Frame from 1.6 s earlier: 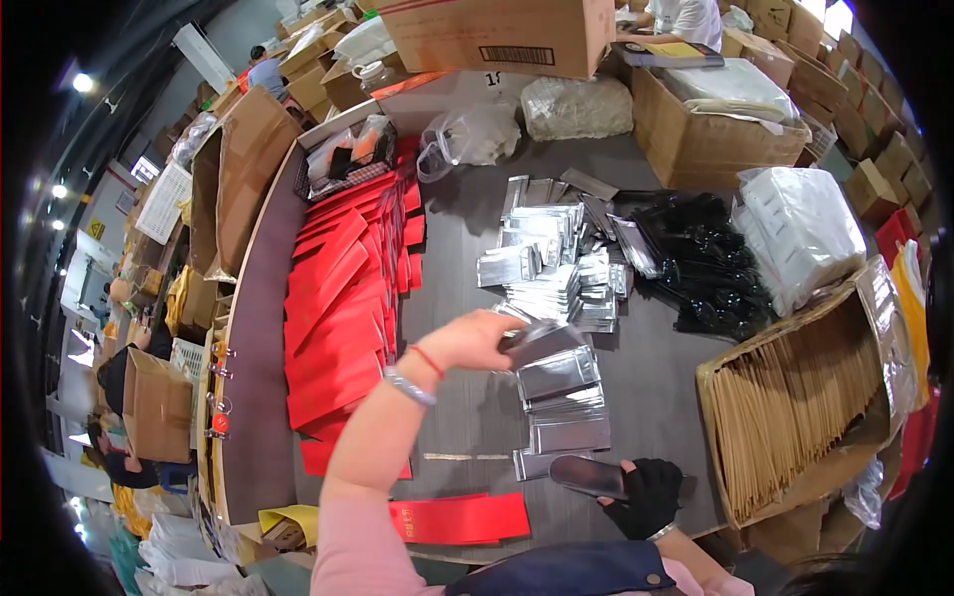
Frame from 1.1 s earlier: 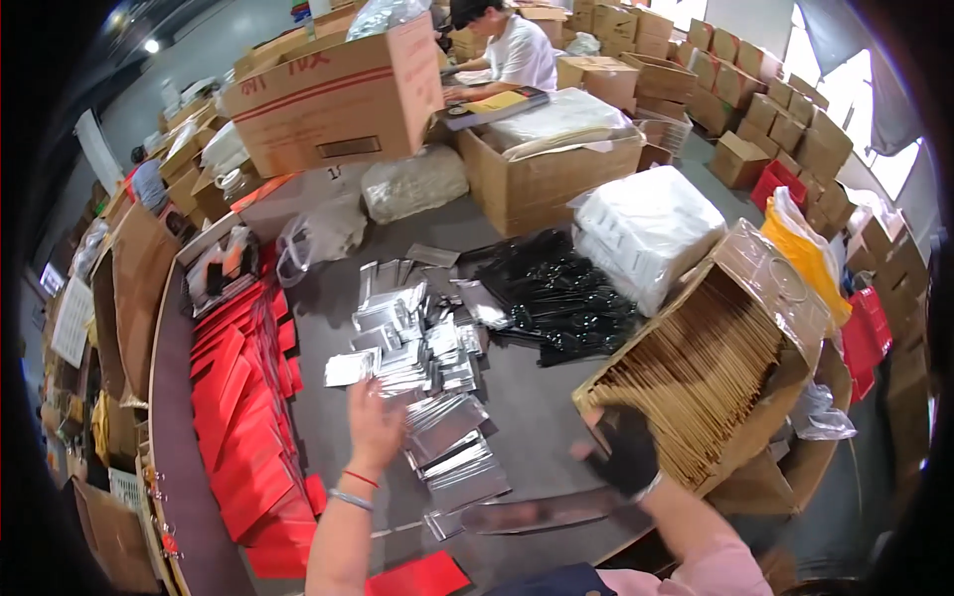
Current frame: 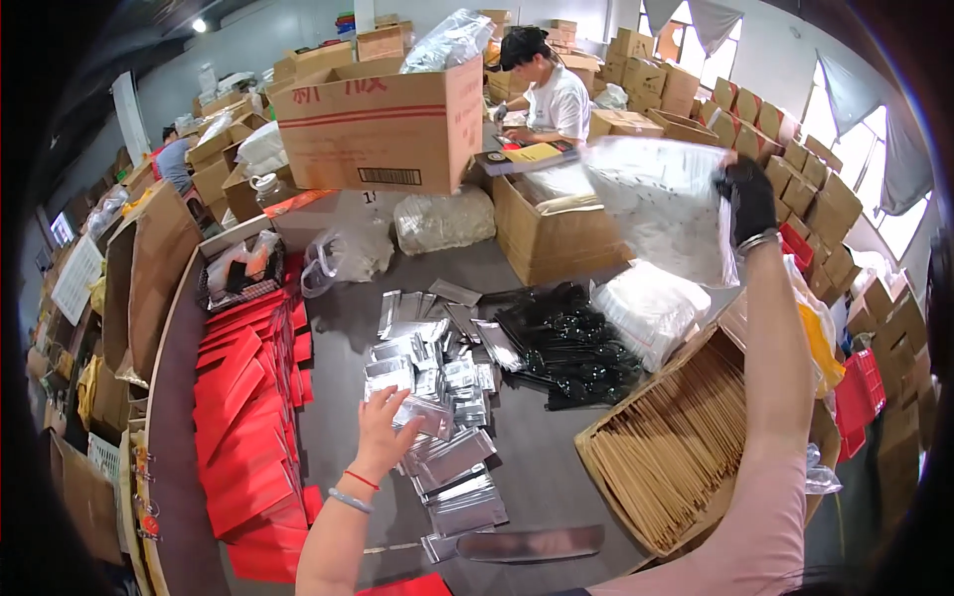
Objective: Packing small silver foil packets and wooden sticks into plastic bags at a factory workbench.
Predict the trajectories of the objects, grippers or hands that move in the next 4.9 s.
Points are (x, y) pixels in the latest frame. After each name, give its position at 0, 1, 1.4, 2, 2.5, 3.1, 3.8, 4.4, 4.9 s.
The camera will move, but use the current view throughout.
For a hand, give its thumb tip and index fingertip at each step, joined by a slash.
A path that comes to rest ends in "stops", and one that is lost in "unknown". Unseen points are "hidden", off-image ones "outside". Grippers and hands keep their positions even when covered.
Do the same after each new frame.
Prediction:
clear zip bag of white packets: (660, 206) (288, 319) (299, 338) (292, 287) (313, 299) (321, 299) (328, 303) stops
left hand: (419, 422)/(406, 391) (194, 270)/(211, 286) (255, 339)/(245, 342) (245, 240)/(244, 252) (279, 249)/(281, 255) (308, 263)/(302, 272) (304, 258)/(302, 268) (305, 254)/(311, 264) (303, 256)/(311, 264)
right hand: (724, 159)/(718, 161) (408, 326)/(400, 329) (347, 345)/(358, 325) (363, 372)/(364, 356) (403, 400)/(402, 390) (363, 290)/(371, 294) (313, 244)/(320, 265) (323, 246)/(323, 266) (312, 256)/(315, 276)

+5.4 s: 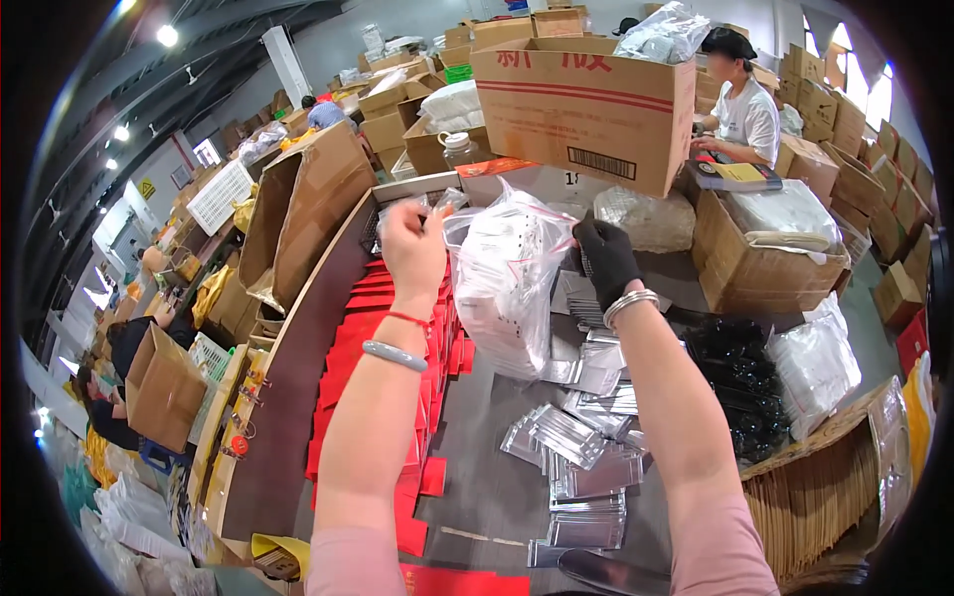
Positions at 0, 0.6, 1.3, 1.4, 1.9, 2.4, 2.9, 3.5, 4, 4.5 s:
clear zip bag of white packets: (508, 280) (506, 288) (511, 256) (513, 258) (510, 266) (518, 275) (518, 272) (501, 264) (468, 267) (447, 290)
bunch of small white paper packets: hidden hidden hidden hidden hidden (538, 215) (531, 186) (508, 162) (495, 452) (505, 464)
left hand: (427, 214)/(425, 217) (496, 306)/(511, 221) (513, 297)/(540, 208) (509, 290)/(543, 210) (513, 279)/(542, 222) (529, 255)/(524, 192) (528, 217)/(512, 160) (507, 200)/(488, 137) (495, 474)/(486, 421) (504, 486)/(515, 419)
right hand: (565, 224)/(560, 244) (557, 231)/(569, 242) (507, 334)/(546, 293) (508, 339)/(546, 295) (507, 351)/(548, 301) (518, 363)/(550, 314) (521, 353)/(544, 301) (516, 321)/(535, 301) (520, 279)/(536, 251) (542, 328)/(552, 303)

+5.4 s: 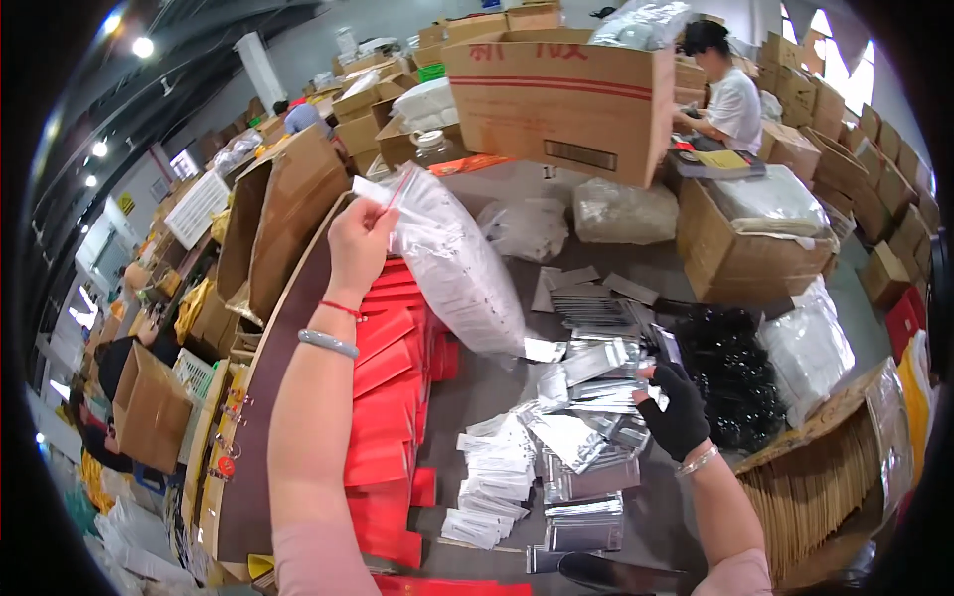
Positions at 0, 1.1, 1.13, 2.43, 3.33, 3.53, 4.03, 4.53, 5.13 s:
long curved metal insertion tool: (626, 577) (626, 577) (626, 577) (626, 577) (626, 577) (626, 577) (626, 577) (613, 577) outside
clear zip bag of white packets: (455, 265) (770, 233) (777, 245) (861, 316) (882, 362) (862, 360) stops
red paper sleeve: (450, 589) (450, 589) (450, 589) (450, 589) (450, 589) (450, 589) (450, 589) (419, 594) outside
left hand: (387, 217)/(380, 225) (819, 90)/(809, 89) (832, 106)/(823, 104) (926, 356)/(927, 354) (885, 431)/(910, 399) (698, 523)/(724, 492) (447, 580)/(437, 561) outside/(471, 569) outside/(461, 569)
right hand: (639, 397)/(643, 376) (726, 480)/(744, 432) (730, 468)/(745, 422) (833, 390)/(833, 374) (833, 444)/(828, 424) (792, 480)/(790, 465) (730, 539)/(749, 516) outside/(634, 568) outside/(592, 584)

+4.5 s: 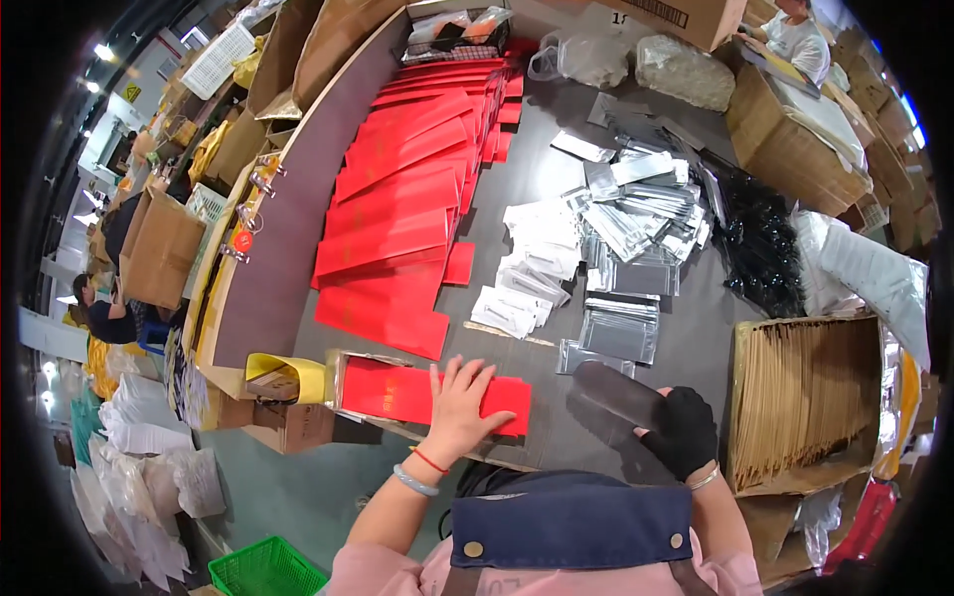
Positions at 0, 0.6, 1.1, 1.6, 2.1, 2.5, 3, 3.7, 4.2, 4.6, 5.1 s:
long curved metal insertion tool: (638, 402) (598, 419) (574, 416) (574, 416) (574, 416) (574, 416) (574, 416) (620, 389) (612, 420) (586, 426) (567, 422)
red paper sleeve: (432, 398) (433, 398) (435, 397) (435, 397) (435, 397) (439, 395) (452, 399) (429, 353) (377, 295) stops
pair of wooden chopsticks: hidden hidden hidden hidden (804, 390) (640, 427) (573, 412) hidden hidden hidden hidden
silver foil packet with white packet: hidden hidden hidden (600, 362) (605, 364) (571, 417) hidden hidden hidden hidden hidden
left hand: (513, 413)/(495, 368) (522, 413)/(484, 368) (504, 341)/(502, 309) (558, 361)/(560, 353) (581, 390)/(580, 369) (515, 439)/(525, 394) (543, 428)/(558, 382) (504, 386)/(515, 377) (524, 412)/(498, 396) (526, 415)/(502, 381) (508, 342)/(515, 323)
right hand: (641, 435)/(659, 396) (611, 445)/(621, 402) (603, 355)/(618, 312) (772, 413)/(781, 410) (787, 426)/(796, 421) (640, 434)/(634, 417) (599, 405)/(605, 399) (612, 423)/(633, 384) (601, 443)/(619, 403) (565, 448)/(581, 407) (772, 416)/(784, 412)

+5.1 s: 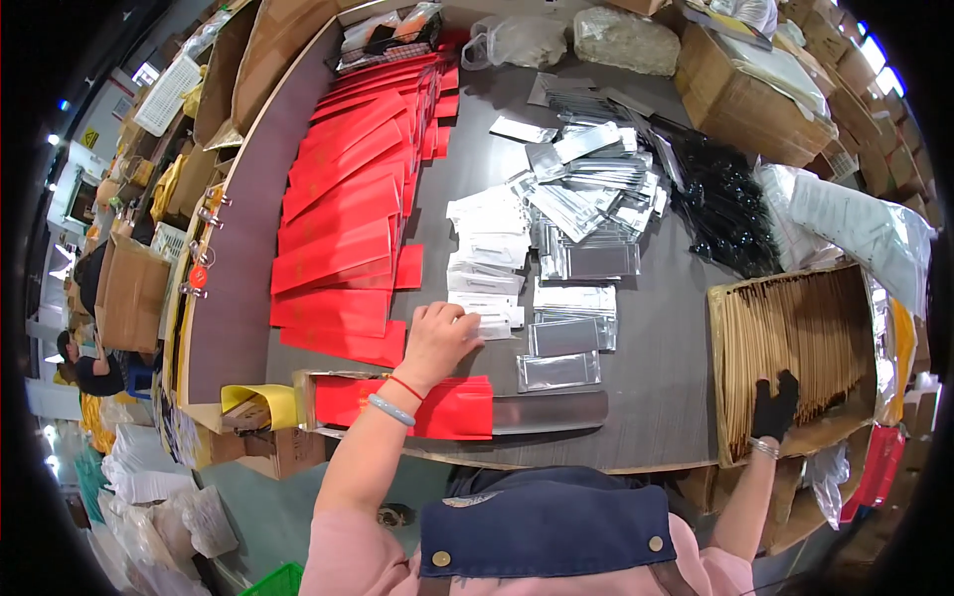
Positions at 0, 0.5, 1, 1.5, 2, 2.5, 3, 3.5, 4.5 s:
long curved metal insertion tool: (537, 413) (537, 413) (537, 413) (537, 413) (565, 397) (585, 405) (547, 405) stops
red paper sleeve: (405, 407) (405, 407) (406, 403) (423, 407) (412, 394) (328, 308) stops
pair of wooden chopsticks: hidden hidden (798, 348) (542, 402) hidden hidden hidden hidden hidden
silver foil packet with white packet: hidden (560, 347) (556, 407) (537, 411) hidden hidden hidden hidden hidden
silver foil packet with white packet: hidden hidden hidden hidden hidden hidden hidden (563, 364) (557, 403)
left hand: (471, 338)/(475, 319) (550, 347)/(548, 330) (527, 420)/(530, 395) (517, 436)/(524, 384) (494, 408)/(507, 393) (491, 411)/(457, 379) (479, 337)/(475, 308) (535, 372)/(538, 351) (530, 414)/(530, 395)
right hand: (760, 377)/(772, 371) (763, 386)/(775, 375) (789, 391)/(798, 379) (592, 402)/(590, 394) (576, 420)/(590, 374) (580, 433)/(594, 385) (622, 392)/(634, 362) (762, 392)/(771, 384) (783, 381)/(790, 370)

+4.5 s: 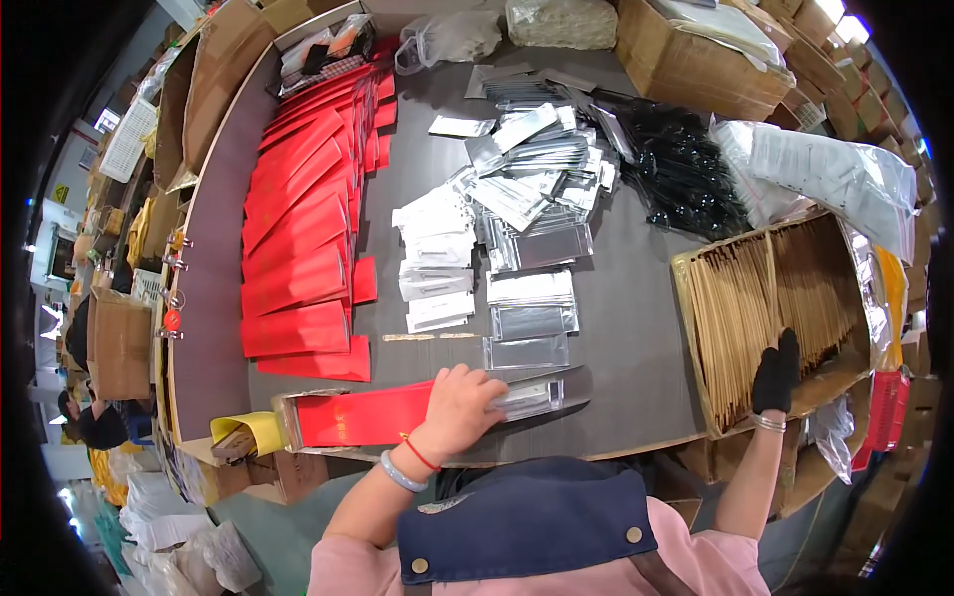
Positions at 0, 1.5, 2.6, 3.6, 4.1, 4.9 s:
long curved metal insertion tool: (534, 398) (529, 392) (513, 406) (513, 406) (513, 406) (549, 371)
red paper sleeve: (379, 416) (400, 414) (292, 331) stops
red paper sleeve: hidden hidden (374, 417) (374, 417) (384, 415) (360, 387)
silver foil packet with white packet: (526, 353) (526, 353) (526, 353) (533, 363) (511, 409) hidden
left hand: (500, 411)/(498, 392) (483, 418)/(499, 395) (466, 373)/(443, 356) (507, 383)/(494, 371) (482, 434)/(477, 387) (439, 391)/(449, 374)
right hand: (768, 343)/(775, 330) (528, 415)/(534, 371) (554, 398)/(562, 360) (763, 360)/(766, 348) (571, 402)/(560, 388) (559, 404)/(561, 356)

